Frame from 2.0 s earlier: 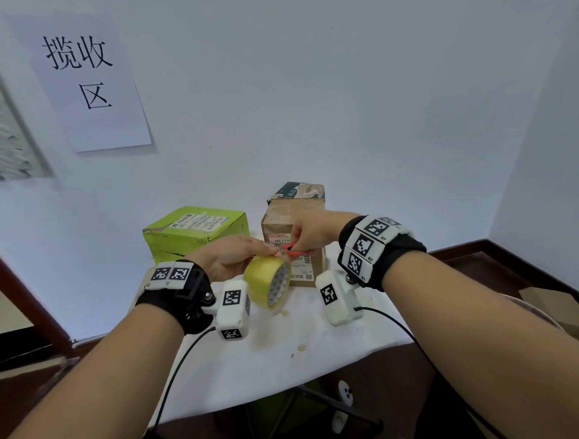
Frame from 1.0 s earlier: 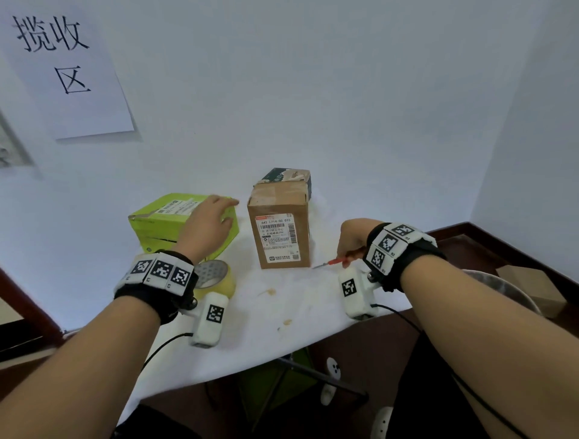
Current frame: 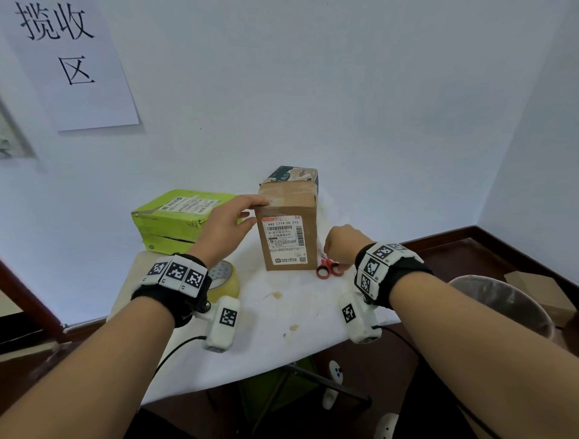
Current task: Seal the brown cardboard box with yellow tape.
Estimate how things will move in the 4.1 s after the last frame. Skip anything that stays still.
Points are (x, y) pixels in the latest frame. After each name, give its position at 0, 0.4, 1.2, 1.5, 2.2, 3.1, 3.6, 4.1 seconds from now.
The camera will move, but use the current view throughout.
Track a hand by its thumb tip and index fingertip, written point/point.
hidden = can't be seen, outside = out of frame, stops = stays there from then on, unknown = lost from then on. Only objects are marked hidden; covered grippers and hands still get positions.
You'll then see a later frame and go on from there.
left hand: (253, 219)/(267, 201) (255, 218)/(266, 202) (261, 211)/(267, 201) (260, 212)/(267, 203) (264, 209)/(266, 205) (266, 212)/(269, 196) (295, 235)/(273, 174) (294, 243)/(275, 188)
right hand: (335, 250)/(334, 254) (320, 185)/(306, 179) (283, 201)/(276, 199) (262, 195)/(264, 199) (265, 216)/(265, 197) (279, 209)/(265, 198) (278, 204)/(307, 173) (271, 214)/(298, 186)

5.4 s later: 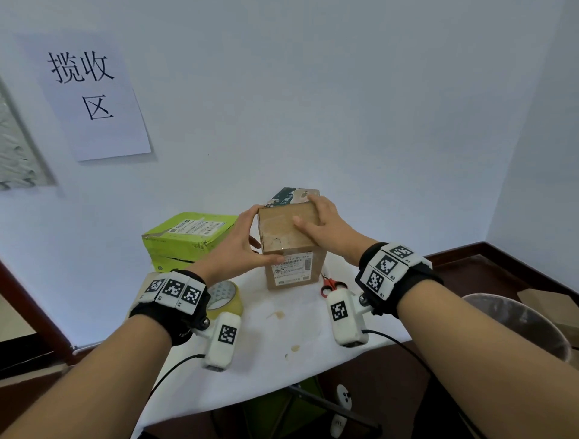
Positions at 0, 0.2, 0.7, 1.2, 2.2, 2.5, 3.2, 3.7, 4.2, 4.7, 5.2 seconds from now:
brown cardboard box: (292, 243) (292, 220) (294, 218) (308, 210) (299, 222) (300, 225) (275, 273) stops
yellow tape roll: (223, 299) (223, 299) (223, 299) (223, 299) (223, 299) (223, 299) (223, 299) (216, 259) (261, 222) (282, 221) (306, 217)
left hand: (286, 258)/(269, 207) (285, 249)/(266, 190) (284, 232)/(276, 197) (276, 213)/(278, 205) (279, 226)/(286, 225) (283, 235)/(285, 224) (228, 258)/(220, 254) (214, 268)/(210, 272) (258, 241)/(262, 235) (279, 231)/(283, 230) (296, 195)/(295, 193)
right hand: (293, 218)/(303, 198) (301, 205)/(311, 202) (302, 206)/(306, 202) (327, 205)/(319, 215) (317, 223)/(325, 227) (316, 220)/(320, 229) (295, 247)/(296, 242) (276, 224)/(270, 216) (272, 200)/(268, 197) (291, 196)/(288, 197) (299, 189)/(296, 193)

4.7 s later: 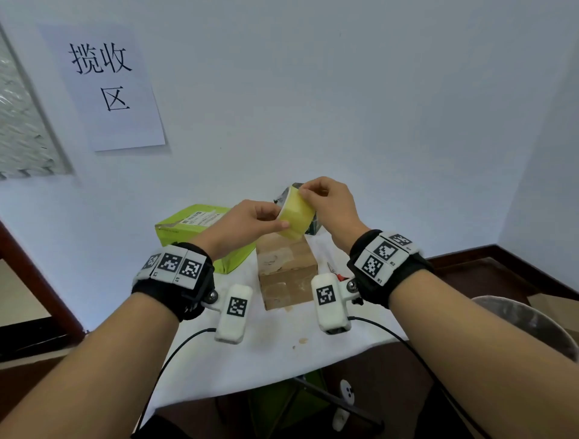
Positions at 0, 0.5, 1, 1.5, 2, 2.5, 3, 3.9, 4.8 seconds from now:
yellow tape roll: (295, 213) (320, 209) (301, 211) (302, 218) (303, 237) (313, 294) (288, 309) (283, 295) (284, 292)
left hand: (290, 223)/(294, 222) (309, 188)/(307, 186) (280, 182)/(280, 186) (281, 199)/(279, 193) (281, 210)/(283, 213) (280, 233)/(279, 238) (268, 242)/(267, 245) (265, 239)/(262, 243) (267, 245)/(267, 246)
right hand: (303, 189)/(300, 190) (311, 183)/(309, 186) (293, 180)/(306, 188) (291, 191)/(312, 208) (283, 205)/(310, 219) (292, 248)/(309, 256) (277, 277)/(279, 288) (276, 266)/(275, 279) (277, 264)/(280, 276)

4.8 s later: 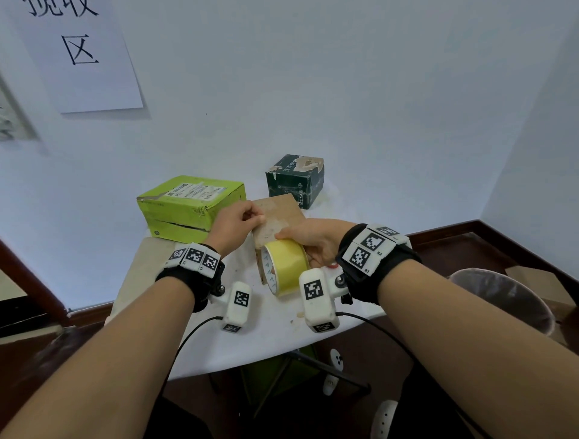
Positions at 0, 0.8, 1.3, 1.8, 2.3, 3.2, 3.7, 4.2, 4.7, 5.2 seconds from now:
brown cardboard box: (280, 230) (280, 230) (280, 230) (280, 230) (280, 230) (280, 230) (280, 230) (280, 230) (302, 229) (310, 229)
yellow tape roll: (284, 266) (287, 267) (288, 272) (291, 289) (292, 297) (290, 283) stops
red-handled scissors: hidden hidden hidden hidden hidden (333, 254) (335, 251) (337, 207) (303, 209) (303, 211)
left hand: (263, 218)/(262, 219) (254, 214)/(253, 211) (246, 230)/(268, 226) (237, 239)/(269, 229) (273, 232)/(273, 227) (278, 246)/(273, 227) (280, 245)/(274, 226) (283, 247)/(279, 226) (289, 226)/(288, 212) (285, 238)/(281, 246)
right hand: (275, 237)/(278, 249) (277, 237)/(282, 247) (273, 241)/(270, 259) (278, 253)/(269, 265) (282, 259)/(274, 276) (342, 248)/(345, 253) (335, 254)/(348, 253) (338, 214)/(338, 208) (303, 215)/(299, 204) (304, 217)/(301, 212)

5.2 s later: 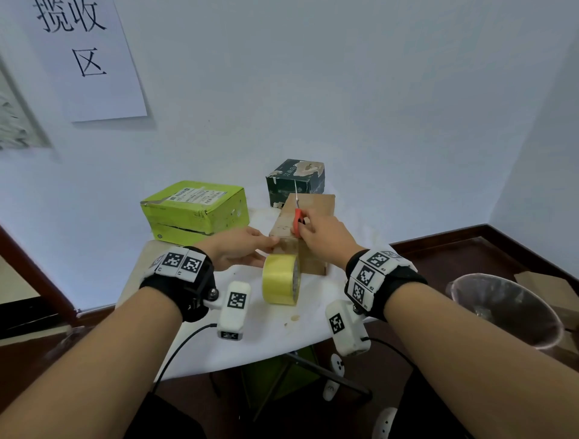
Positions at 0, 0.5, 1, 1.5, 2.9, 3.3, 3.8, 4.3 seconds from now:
red-handled scissors: (298, 215) (302, 217) (303, 217) (304, 215) (316, 248) (308, 250) (301, 251) (302, 253)
left hand: (279, 242)/(276, 249) (282, 255)/(286, 257) (287, 256)/(290, 264) (286, 256)/(290, 258) (287, 257)/(291, 260) (286, 257)/(290, 259) (291, 259)/(294, 259) (291, 260)/(295, 262)
right hand: (298, 221)/(296, 217) (301, 218)/(303, 224) (301, 217)/(304, 223) (302, 217)/(296, 224) (310, 257)/(317, 264) (305, 261)/(318, 266) (293, 264)/(317, 257) (295, 264)/(317, 256)

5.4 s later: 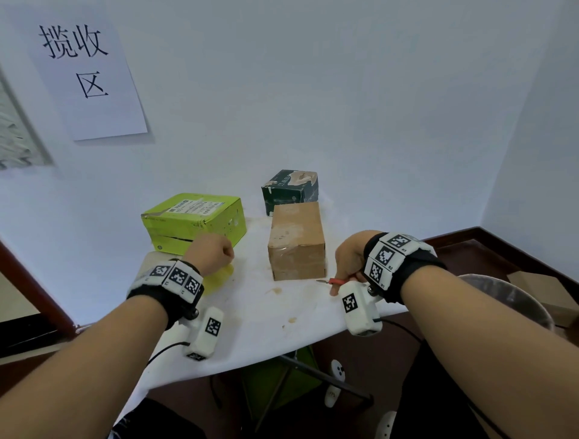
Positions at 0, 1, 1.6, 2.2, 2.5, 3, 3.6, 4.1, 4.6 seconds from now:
red-handled scissors: (334, 281) (341, 258) stops
left hand: (227, 255)/(230, 258) (283, 253)/(296, 235) (291, 247)/(293, 243) (293, 243)/(293, 242) (293, 243)/(294, 243) (292, 249)/(291, 248) (289, 252)/(289, 252) stops
right hand: (332, 285)/(355, 289) (342, 259)/(349, 254) (325, 216)/(309, 214) (295, 245)/(304, 235) (307, 242)/(309, 239) (308, 238)/(307, 242) (306, 240)/(303, 244) (306, 244)/(306, 246) (291, 241)/(293, 231)

